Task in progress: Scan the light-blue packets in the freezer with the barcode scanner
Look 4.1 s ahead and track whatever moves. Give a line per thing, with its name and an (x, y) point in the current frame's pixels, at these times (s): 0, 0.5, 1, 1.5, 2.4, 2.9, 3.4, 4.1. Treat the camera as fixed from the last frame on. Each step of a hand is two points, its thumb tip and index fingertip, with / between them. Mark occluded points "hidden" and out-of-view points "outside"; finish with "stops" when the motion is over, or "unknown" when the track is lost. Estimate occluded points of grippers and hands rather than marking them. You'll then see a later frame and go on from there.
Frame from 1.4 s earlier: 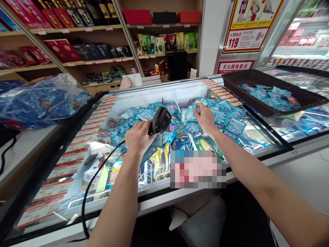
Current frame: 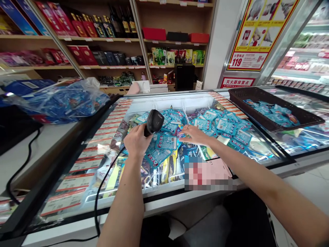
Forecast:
black barcode scanner: (153, 123) (156, 123) (165, 127) (179, 128) (187, 128) (188, 128) (188, 128) (178, 123)
light-blue packet: hidden (175, 137) (194, 127) (196, 122) (198, 121) (199, 121) (198, 120) (200, 124)
left hand: (151, 133)/(147, 126) (153, 134)/(149, 127) (159, 135)/(159, 128) (172, 135)/(172, 128) (182, 135)/(181, 129) (183, 135)/(181, 129) (182, 135)/(181, 129) (173, 132)/(171, 126)
right hand: (180, 141)/(179, 137) (180, 141)/(183, 132) (201, 124)/(198, 122) (199, 124)/(200, 115) (197, 126)/(198, 116) (197, 126)/(199, 117) (197, 126)/(200, 116) (199, 127)/(197, 121)

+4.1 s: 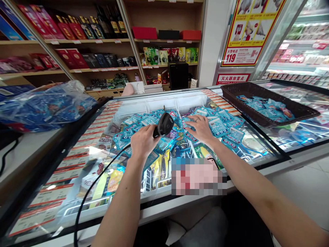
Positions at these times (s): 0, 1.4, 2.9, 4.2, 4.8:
black barcode scanner: (164, 126) (143, 122) (167, 132) (171, 133) (166, 130)
light-blue packet: hidden hidden (187, 121) (187, 120) (195, 119)
left hand: (159, 135)/(157, 129) (143, 132)/(138, 128) (159, 139)/(160, 132) (164, 141)/(164, 135) (159, 138)/(159, 131)
right hand: (188, 128)/(185, 122) (171, 129)/(165, 125) (194, 116)/(195, 116) (194, 116)/(194, 114) (203, 114)/(202, 112)

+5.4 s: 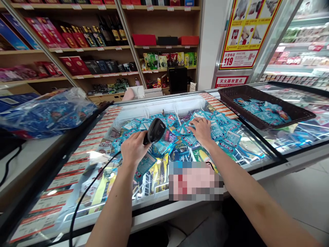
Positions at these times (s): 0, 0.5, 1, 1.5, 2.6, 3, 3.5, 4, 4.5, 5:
black barcode scanner: (155, 132) (134, 134) (135, 136) (138, 141) (153, 155) (161, 149) (164, 143) (167, 143) (163, 143) (162, 140)
light-blue packet: hidden hidden hidden (153, 152) (174, 142) (176, 136) (179, 130) (179, 131) (183, 132) hidden
left hand: (149, 140)/(148, 133) (133, 144)/(127, 137) (132, 146)/(128, 139) (133, 151)/(131, 144) (143, 167)/(146, 156) (152, 160)/(154, 150) (158, 153)/(157, 144) (161, 153)/(159, 145) (157, 152)/(156, 144) (155, 150)/(155, 143)
right hand: (189, 127)/(190, 124) (191, 126)/(188, 122) (180, 134)/(177, 132) (157, 152)/(158, 149) (178, 137)/(178, 134) (181, 134)/(181, 132) (182, 133)/(186, 132) (181, 134)/(185, 133) (188, 129)/(189, 127) (183, 134)/(182, 127)

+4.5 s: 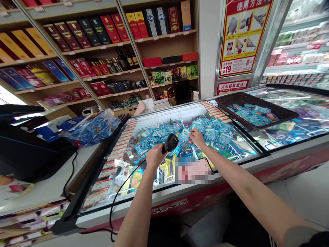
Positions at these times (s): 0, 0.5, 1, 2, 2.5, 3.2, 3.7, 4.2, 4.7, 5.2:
black barcode scanner: (170, 144) (170, 142) (170, 143) (166, 143) (165, 144) (171, 137) (173, 136) (173, 136) (165, 136) (159, 135)
light-blue packet: hidden hidden hidden (168, 133) (177, 132) (184, 125) (183, 127) (182, 127) (185, 127) hidden
left hand: (167, 151)/(165, 146) (165, 150)/(165, 145) (165, 151)/(165, 145) (161, 151)/(160, 145) (161, 150)/(161, 145) (167, 143)/(166, 139) (169, 142)/(168, 138) (169, 142)/(168, 138) (162, 143)/(160, 138) (158, 141)/(155, 139)
right hand: (188, 134)/(189, 132) (185, 138)/(184, 132) (186, 137)/(185, 130) (171, 136)/(171, 135) (178, 135)/(180, 128) (187, 127)/(188, 124) (185, 128)/(187, 126) (185, 130)/(186, 126) (187, 129)/(187, 123) (177, 139)/(172, 135)

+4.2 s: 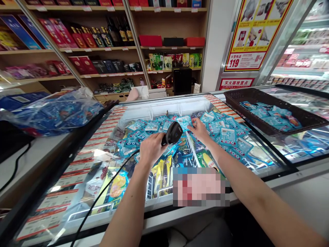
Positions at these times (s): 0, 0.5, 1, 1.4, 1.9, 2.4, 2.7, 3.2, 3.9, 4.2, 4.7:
black barcode scanner: (173, 134) (162, 132) (153, 130) (155, 131) (157, 132) (159, 133) (159, 133) (163, 135) (167, 138) (170, 140) (166, 137)
light-blue packet: hidden hidden hidden (174, 133) (175, 134) (175, 133) (175, 133) (185, 125) stops
left hand: (167, 142)/(166, 136) (157, 142)/(154, 135) (151, 140)/(146, 135) (152, 141)/(148, 136) (154, 142)/(150, 136) (155, 142)/(151, 137) (155, 142)/(152, 137) (156, 144)/(156, 137) (160, 146)/(160, 139) (162, 148)/(163, 141) (159, 145)/(158, 138)
right hand: (188, 126)/(190, 122) (191, 126)/(192, 118) (177, 138)/(171, 132) (179, 135)/(174, 129) (179, 137)/(175, 129) (179, 137)/(181, 133) (180, 138)/(180, 126) (187, 125)/(189, 121) (187, 126)/(188, 122) (187, 126)/(188, 122) (189, 125)/(188, 118)

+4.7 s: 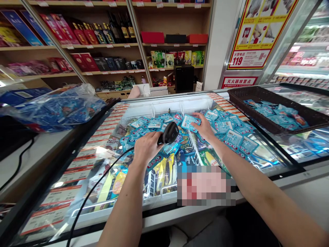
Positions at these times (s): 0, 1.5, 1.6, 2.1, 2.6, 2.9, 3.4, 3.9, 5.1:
black barcode scanner: (169, 134) (155, 126) (155, 126) (158, 127) (169, 132) (171, 133) (171, 132) (161, 127) (160, 126)
light-blue packet: hidden hidden hidden (179, 132) (187, 124) (187, 122) (187, 122) (192, 123) hidden
left hand: (162, 142)/(162, 135) (153, 136)/(148, 132) (154, 136)/(148, 132) (155, 138)/(151, 131) (163, 142)/(161, 135) (166, 142)/(164, 136) (165, 142)/(164, 137) (160, 137)/(155, 132) (158, 137)/(154, 131)
right hand: (192, 123)/(192, 116) (174, 146)/(167, 133) (173, 146)/(167, 135) (178, 139)/(179, 127) (185, 129)/(189, 118) (186, 126)/(189, 118) (187, 127)/(189, 119) (194, 124)/(193, 117) (180, 136)/(179, 134)

